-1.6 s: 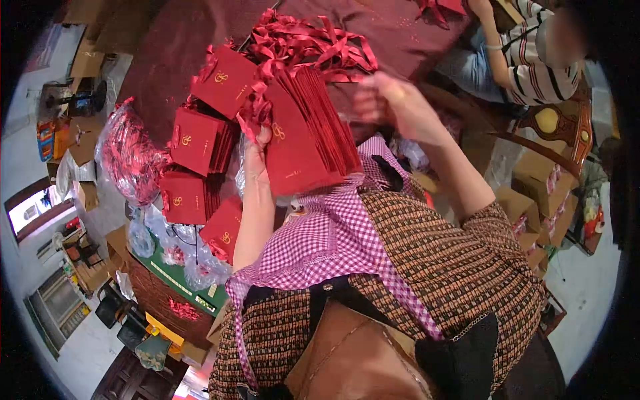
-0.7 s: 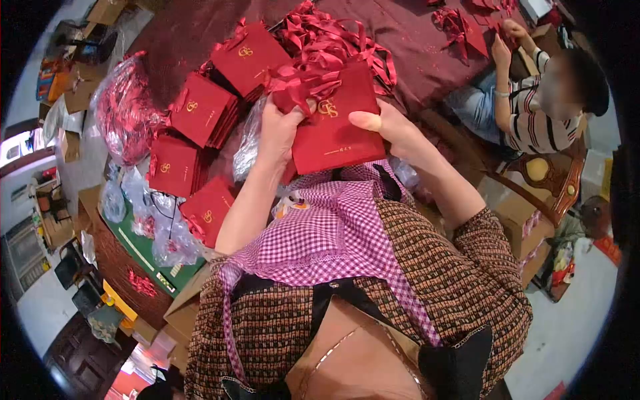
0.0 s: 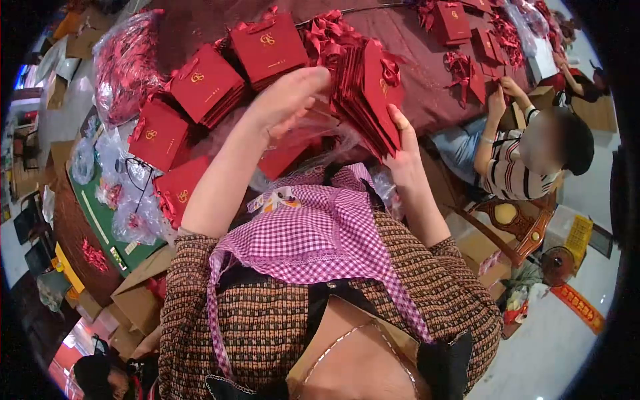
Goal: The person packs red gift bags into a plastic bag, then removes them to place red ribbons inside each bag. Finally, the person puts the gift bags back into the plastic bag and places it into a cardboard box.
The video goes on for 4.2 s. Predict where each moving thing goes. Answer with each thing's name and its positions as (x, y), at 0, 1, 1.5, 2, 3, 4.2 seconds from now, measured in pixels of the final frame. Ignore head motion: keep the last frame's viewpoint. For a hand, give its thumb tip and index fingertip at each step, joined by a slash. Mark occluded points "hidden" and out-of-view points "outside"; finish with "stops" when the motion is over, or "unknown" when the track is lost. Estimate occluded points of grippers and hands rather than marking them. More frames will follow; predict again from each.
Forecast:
left hand: (324, 71)/(325, 71) (354, 147)/(359, 84) (359, 147)/(357, 85) (366, 145)/(351, 79) (370, 158)/(378, 105) (377, 166)/(361, 136)
right hand: (389, 107)/(368, 103) (395, 115)/(369, 108) (391, 119)/(364, 108) (387, 117)/(363, 107) (402, 115)/(367, 97) (409, 107)/(366, 95)

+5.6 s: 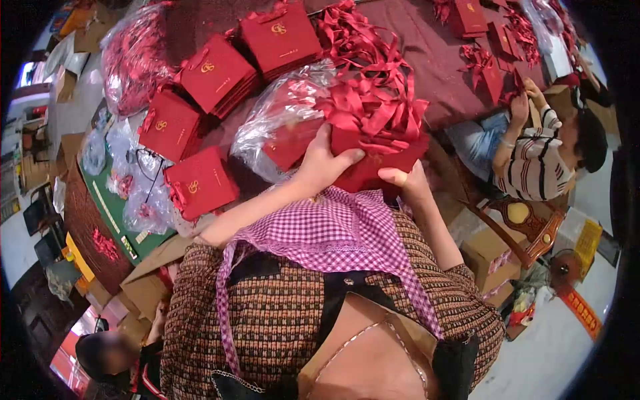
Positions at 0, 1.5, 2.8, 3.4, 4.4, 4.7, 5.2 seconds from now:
stack of red gift bags: (376, 148) (290, 154) (300, 129) (304, 127) (306, 128) (305, 129) (304, 134)
clear plastic bag: (283, 122) (280, 115) (268, 112) (264, 117) (296, 102) (291, 100) (288, 106)
left hand: (358, 153)/(340, 127) (264, 105)/(265, 109) (266, 96)/(267, 96) (311, 140)/(270, 93) (313, 144)/(278, 101) (310, 148)/(278, 104) (310, 146)/(268, 104)
right hand: (382, 173)/(381, 147) (306, 145)/(269, 117) (307, 116)/(277, 98) (300, 125)/(262, 111) (317, 99)/(309, 70) (320, 105)/(303, 76) (305, 101)/(286, 81)

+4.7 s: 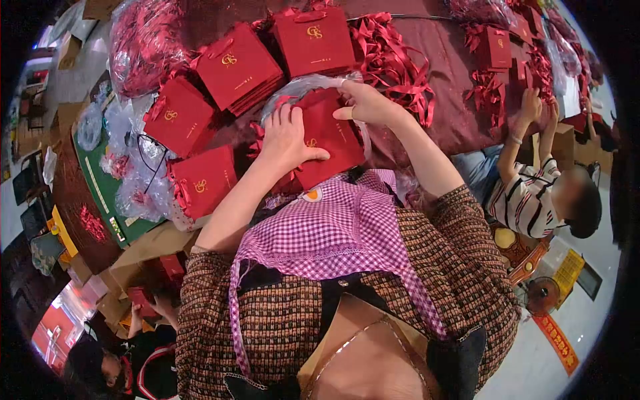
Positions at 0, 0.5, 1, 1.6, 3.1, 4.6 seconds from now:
clear plastic bag: (318, 113) (315, 117) (317, 121) (323, 122) (311, 130) (304, 143)
left hand: (323, 156)/(297, 109) (323, 155)/(286, 108) (325, 154)/(288, 117) (330, 154)/(297, 115) (262, 113)/(259, 110) (264, 136)/(265, 140)
right hand: (337, 116)/(325, 84) (323, 109)/(306, 86) (304, 107)/(307, 96) (354, 102)/(355, 94) (311, 117)/(305, 107) (311, 118)/(306, 108)

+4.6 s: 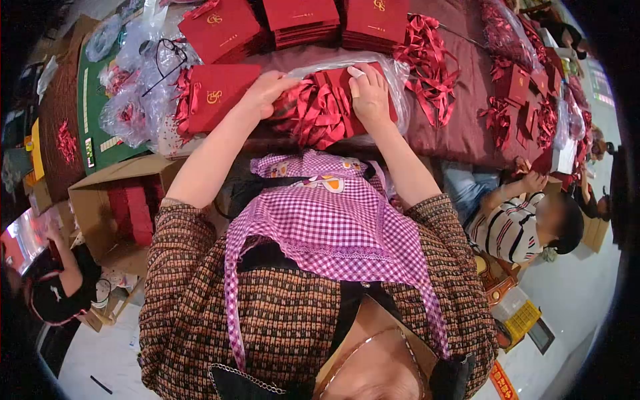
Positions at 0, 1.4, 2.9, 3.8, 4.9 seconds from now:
stack of red gift bags: (342, 103) (352, 100) (354, 104) (339, 111) (342, 119)
clear plastic bag: (340, 100) (342, 99) (346, 112) stops
left hand: (299, 79)/(297, 84) (324, 137)/(337, 129) (338, 98)/(312, 84) (335, 108)/(302, 90) (335, 124)/(304, 96)
right hand: (353, 80)/(353, 69) (353, 82)/(354, 70) (383, 84)/(396, 69) (338, 104)/(335, 85) (338, 109)/(333, 89)

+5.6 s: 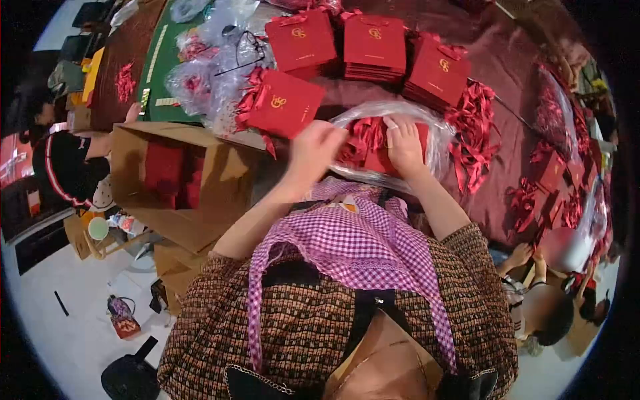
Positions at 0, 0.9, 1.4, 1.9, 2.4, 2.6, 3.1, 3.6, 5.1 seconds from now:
stack of red gift bags: (385, 146) (381, 147) (381, 148) (381, 148) (380, 148) (380, 149) (382, 147) (412, 139) (387, 142)
stack of red gift bags: (284, 104) (285, 105) (285, 106) (279, 109) (244, 118) (273, 124) (265, 119) (376, 149) (430, 184)
left hand: (341, 135)/(335, 135) (276, 111)/(278, 128) (274, 112)/(273, 118) (265, 113)/(266, 108) (240, 118)/(226, 99) (269, 127)/(256, 108) (251, 113)/(243, 90) (354, 130)/(362, 105) (430, 181)/(446, 170)

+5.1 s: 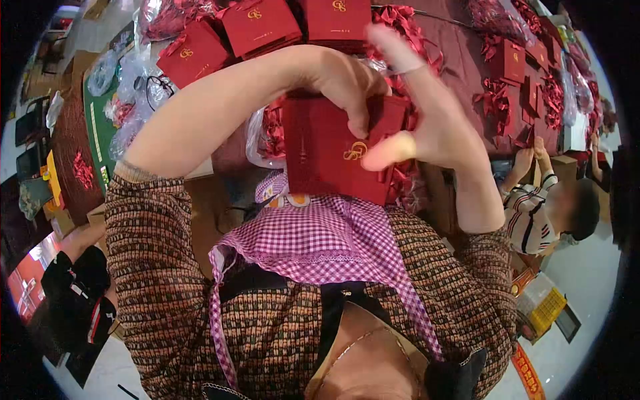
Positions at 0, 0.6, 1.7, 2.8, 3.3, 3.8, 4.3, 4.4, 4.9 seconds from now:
stack of red gift bags: (342, 147) (327, 159) (331, 116) (318, 118) (316, 116) (316, 114) (321, 114) (320, 111) (319, 103)
clear plastic bag: (320, 125) (320, 125) (311, 99) (318, 105) stops
left hand: (356, 136)/(378, 112) (341, 147)/(344, 133) (269, 93)/(270, 83) (306, 116)/(297, 102) (304, 113)/(293, 101) (310, 113)/(281, 100) (311, 119)/(284, 103) (310, 135)/(284, 111) (331, 144)/(323, 91)
right hand: (373, 156)/(378, 39) (353, 148)/(349, 128) (348, 96)/(341, 80) (333, 102)/(344, 81) (334, 99)/(356, 72) (331, 117)/(348, 66) (332, 113)/(348, 68) (332, 112)/(349, 69) (332, 104)/(345, 65)

